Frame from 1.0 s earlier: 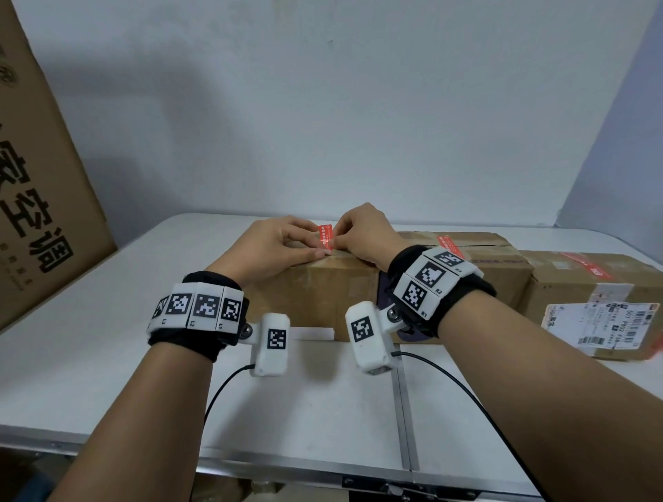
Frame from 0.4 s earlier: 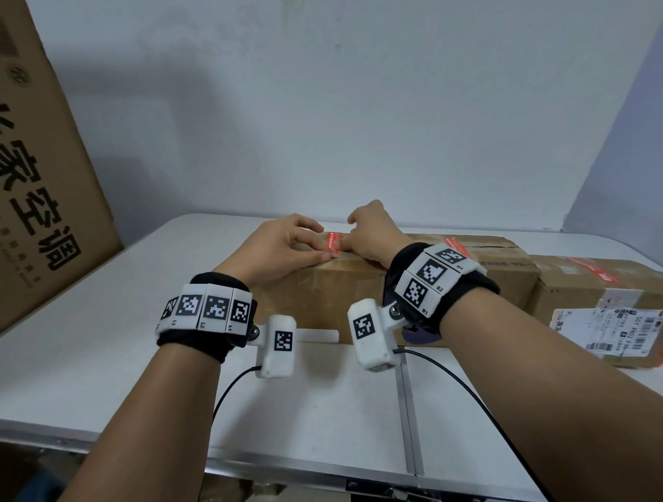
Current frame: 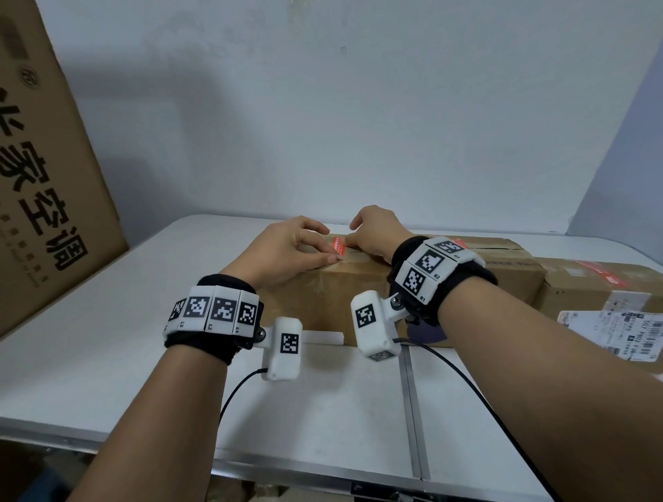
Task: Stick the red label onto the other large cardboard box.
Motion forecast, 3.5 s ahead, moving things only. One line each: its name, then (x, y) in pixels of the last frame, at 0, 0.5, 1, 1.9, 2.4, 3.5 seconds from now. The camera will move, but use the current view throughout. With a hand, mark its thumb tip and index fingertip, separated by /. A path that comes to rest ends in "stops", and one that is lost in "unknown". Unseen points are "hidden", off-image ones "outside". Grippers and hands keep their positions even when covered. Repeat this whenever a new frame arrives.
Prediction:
left hand: (336, 259)/(337, 256) (319, 235)/(333, 236) (316, 240)/(337, 236) (313, 244)/(330, 235) (319, 252)/(337, 241) (331, 265)/(335, 263)
right hand: (343, 233)/(357, 226) (367, 231)/(358, 233) (364, 234)/(355, 240) (356, 254)/(334, 257) (360, 264)/(336, 265) (363, 265)/(338, 264)

